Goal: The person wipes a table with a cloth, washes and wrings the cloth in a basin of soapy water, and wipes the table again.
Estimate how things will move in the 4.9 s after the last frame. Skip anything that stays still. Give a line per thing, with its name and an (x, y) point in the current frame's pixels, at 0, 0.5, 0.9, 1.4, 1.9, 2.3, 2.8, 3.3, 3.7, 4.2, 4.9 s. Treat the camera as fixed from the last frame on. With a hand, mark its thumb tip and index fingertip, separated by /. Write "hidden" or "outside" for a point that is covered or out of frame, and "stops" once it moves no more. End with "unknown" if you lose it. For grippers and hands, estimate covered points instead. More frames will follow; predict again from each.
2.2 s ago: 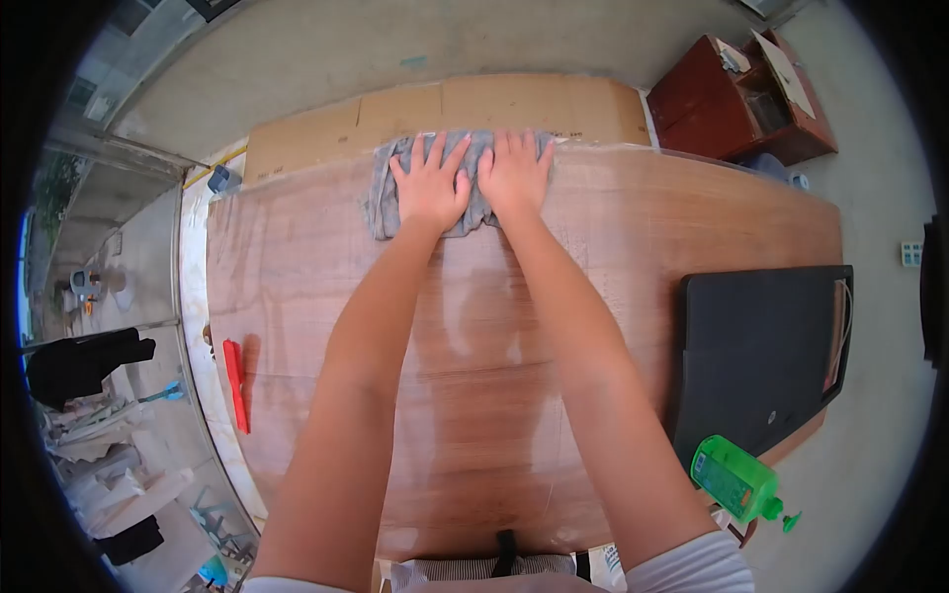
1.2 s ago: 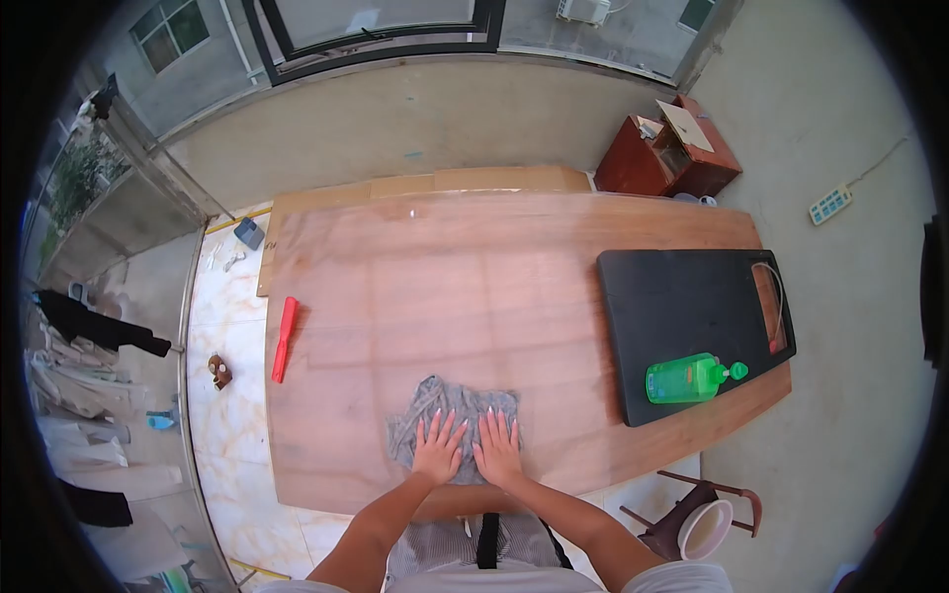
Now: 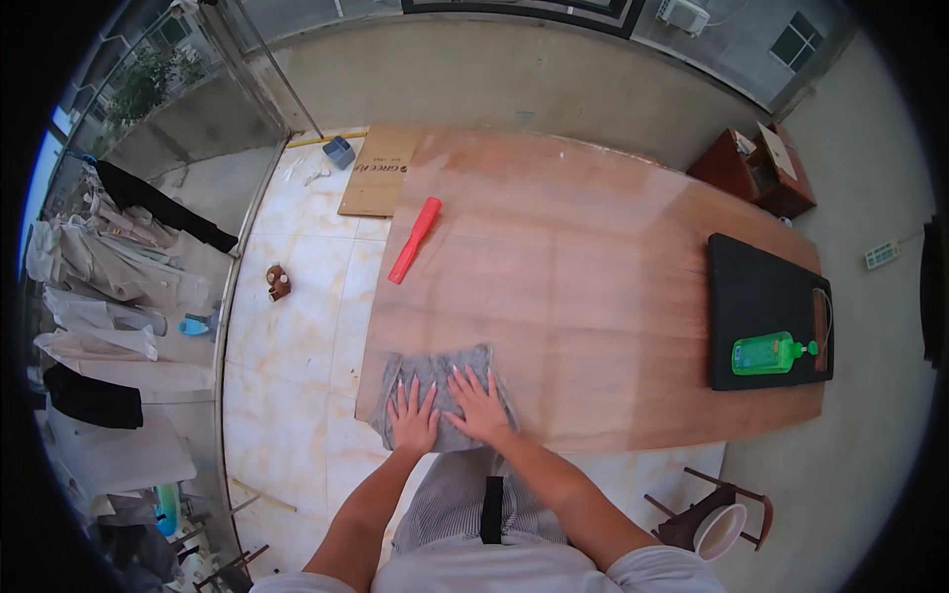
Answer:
gray cloth: (442, 397) (439, 325) (438, 322) (443, 328) (450, 323) (446, 325) (435, 221) (440, 179) (414, 261) (398, 396) (415, 307)
red brush: (415, 240) (415, 240) (415, 240) (460, 242) (572, 325) (564, 340) stops
left hand: (436, 415)/(431, 388) (433, 344)/(431, 316) (429, 331)/(423, 309) (447, 258)/(444, 244) (552, 329)/(570, 315) (425, 345)/(420, 313) (426, 223)/(424, 198) (432, 175)/(430, 156) (406, 266)/(403, 240) (388, 403)/(384, 374) (406, 313)/(405, 282)
right hand: (449, 413)/(453, 379) (443, 333)/(453, 298) (443, 328)/(453, 296) (446, 330)/(455, 300) (451, 332)/(457, 302) (450, 325)/(457, 293) (441, 221)/(456, 200) (447, 175)/(461, 159) (422, 265)/(435, 243) (404, 403)/(418, 381) (422, 310)/(443, 287)

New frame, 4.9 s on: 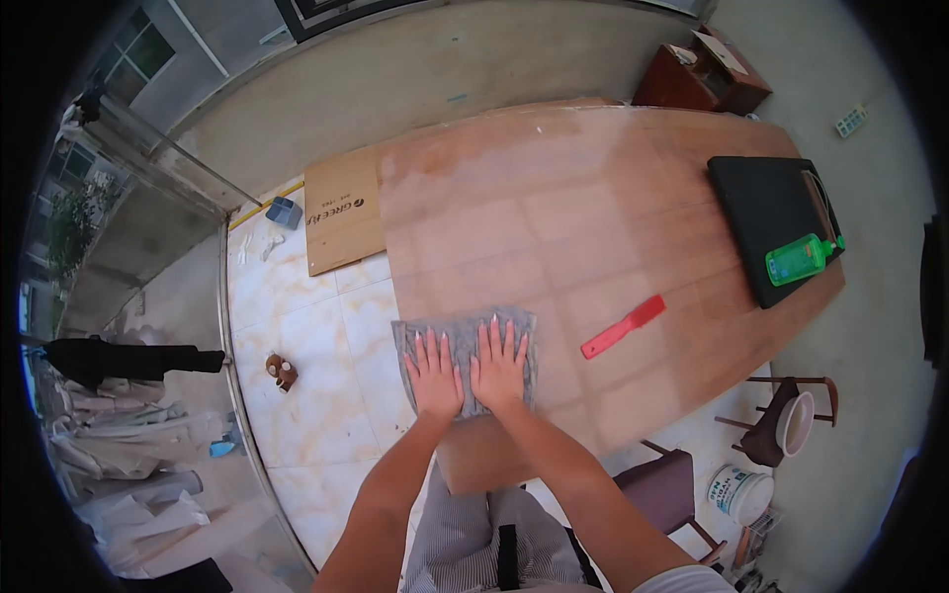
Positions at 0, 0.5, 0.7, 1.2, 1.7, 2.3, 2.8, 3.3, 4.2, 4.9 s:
gray cloth: (466, 362) (434, 217) (428, 181) (426, 167) (452, 323) (458, 352) (484, 204) (511, 173) (586, 128) (422, 149)
left hand: (457, 371)/(442, 339) (423, 218)/(412, 192) (418, 179)/(408, 158) (419, 169)/(417, 147) (443, 341)/(449, 308) (446, 358)/(458, 328) (473, 202)/(491, 181) (502, 171)/(523, 157) (572, 113)/(586, 105) (408, 141)/(426, 127)
right hand: (475, 361)/(486, 327) (443, 210)/(454, 185) (437, 171)/(446, 150) (435, 166)/(444, 149) (462, 341)/(476, 316) (464, 364)/(482, 341) (486, 210)/(509, 198) unknown

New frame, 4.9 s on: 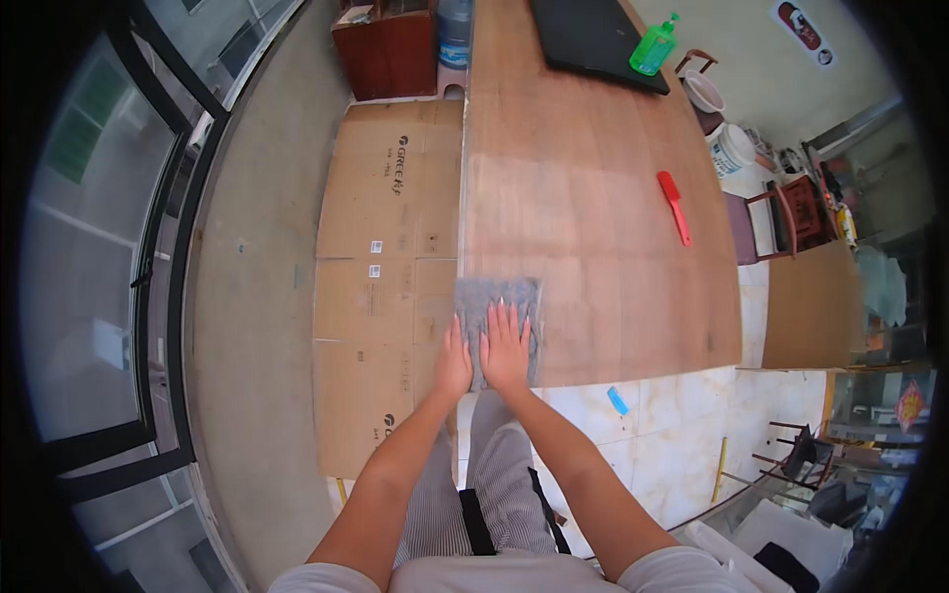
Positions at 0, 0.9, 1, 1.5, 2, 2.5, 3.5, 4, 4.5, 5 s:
gray cloth: (495, 329) (526, 355) (527, 348) (539, 230) (534, 144) (535, 159) (510, 350) (510, 257) (509, 160) (514, 102)
left hand: (465, 344)/(454, 317) (519, 368)/(517, 335) (522, 363)/(519, 332) (530, 239)/(528, 210) (527, 145)/(529, 125) (528, 160)/(528, 138) (502, 357)/(504, 332) (501, 261)/(504, 238) (502, 156)/(507, 140) (512, 97)/(520, 85)
right hand: (486, 338)/(495, 308) (536, 361)/(555, 334) (531, 354)/(550, 326) (541, 227)/(553, 200) (536, 141)/(549, 124) (538, 155)/(551, 139) (507, 350)/(530, 326) (506, 257)/(526, 234) (507, 155)/(527, 142) (518, 99)/(538, 92)

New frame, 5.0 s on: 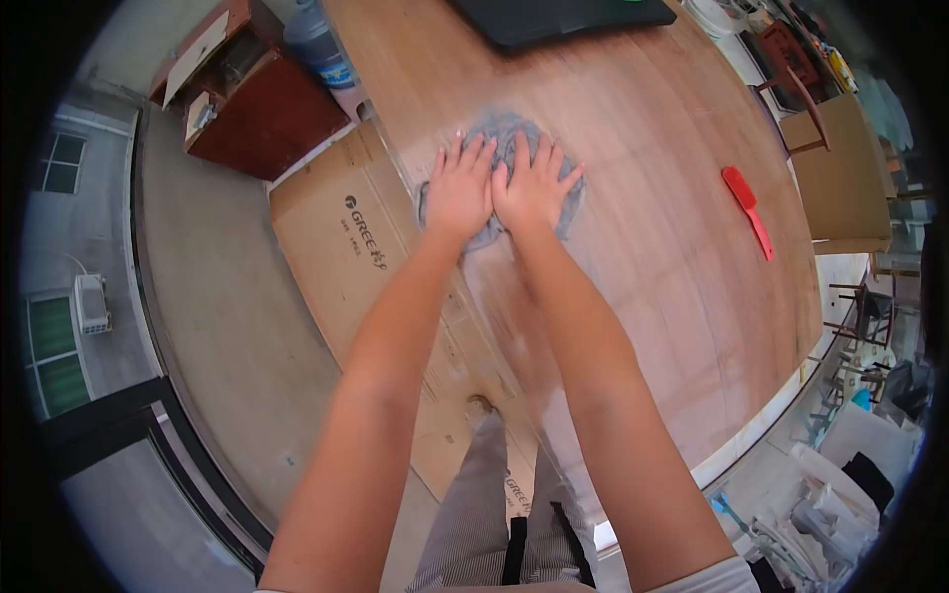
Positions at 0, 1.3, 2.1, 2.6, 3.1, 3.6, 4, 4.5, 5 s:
gray cloth: (498, 178) (464, 96) (481, 319) (350, 295) (386, 232) (419, 285) (472, 371) (560, 505) (590, 578)
left hand: (492, 171)/(491, 139) (445, 93)/(446, 71) (450, 330)/(485, 314) (340, 261)/(353, 236) (371, 207)/(380, 182) (413, 258)/(416, 239) (476, 353)/(480, 332) (575, 504)/(580, 489) (608, 586)/(606, 573)
right hand: (502, 169)/(526, 134) (452, 90)/(472, 62) (479, 355)/(515, 331) (371, 280)/(375, 272) (405, 232)/(413, 214) (439, 291)/(459, 273) (492, 375)/(512, 356) (568, 504)/(575, 487) (594, 581)/(604, 561)

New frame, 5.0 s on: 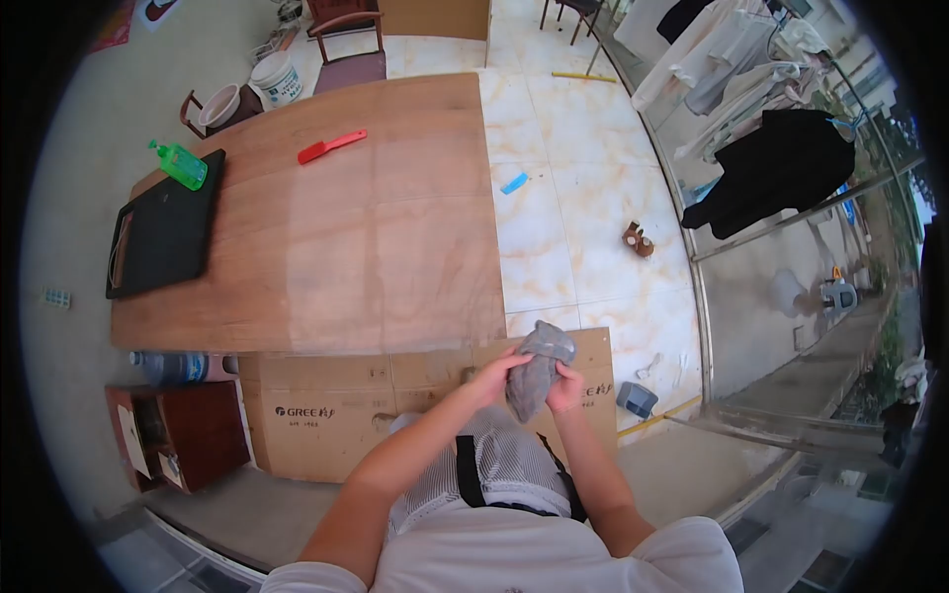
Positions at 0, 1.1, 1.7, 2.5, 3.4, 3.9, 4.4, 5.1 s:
gray cloth: (538, 365) (379, 317) (299, 262) (268, 173) (363, 312) (477, 356) (549, 320) (671, 277)
left hand: (529, 352)/(534, 348) (373, 350)/(352, 307) (290, 293)/(274, 255) (260, 192)/(251, 167) (350, 341)/(334, 298) (456, 378)/(451, 333) (535, 336)/(551, 289) (681, 277)/(657, 241)
right hand: (556, 362)/(545, 344) (379, 355)/(366, 309) (302, 299)/(284, 259) (263, 197)/(257, 168) (360, 337)/(343, 302) (468, 376)/(458, 338) (548, 349)/(570, 323) (675, 292)/(676, 276)

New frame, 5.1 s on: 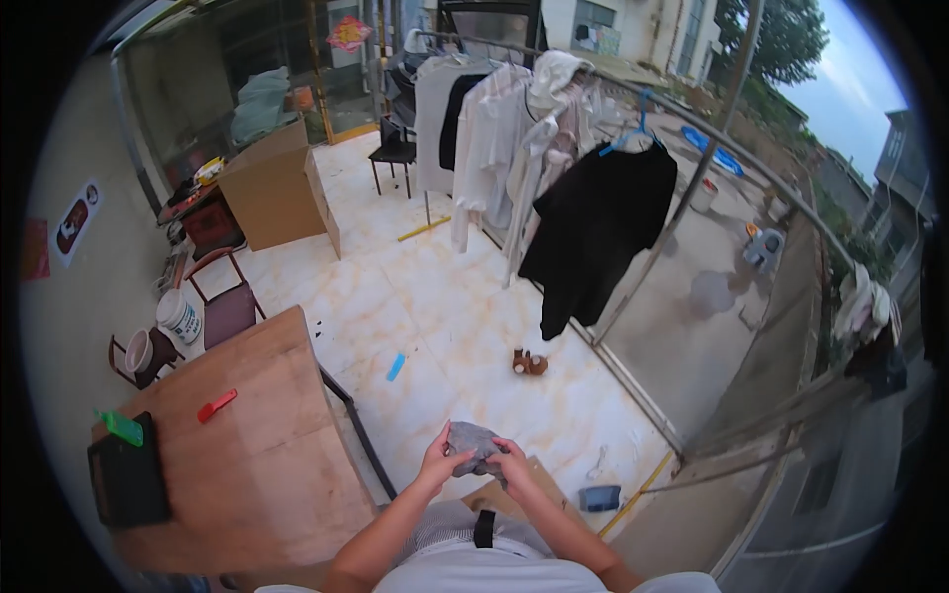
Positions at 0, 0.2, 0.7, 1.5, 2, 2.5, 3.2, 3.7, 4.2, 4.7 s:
gray cloth: (474, 449) (470, 415) (424, 302) (335, 228) (293, 204) (239, 200) (171, 229) (146, 258) (108, 301) (95, 321)
left hand: (473, 453)/(449, 423) (466, 417)/(444, 391) (416, 296)/(414, 286) (331, 235)/(331, 223) (291, 206)/(287, 202) (229, 207)/(228, 203) (157, 235)/(155, 238) (126, 264)/(124, 267) (88, 283)/(88, 285) (70, 293)/(69, 295)
right hand: (487, 459)/(490, 439) (480, 429)/(484, 409) (419, 324)/(436, 301) (338, 244)/(339, 237) (298, 211)/(294, 210) (247, 199)/(242, 201) (179, 226)/(175, 230) (158, 255)/(159, 259) (131, 328)/(129, 329) (122, 348)/(125, 347)

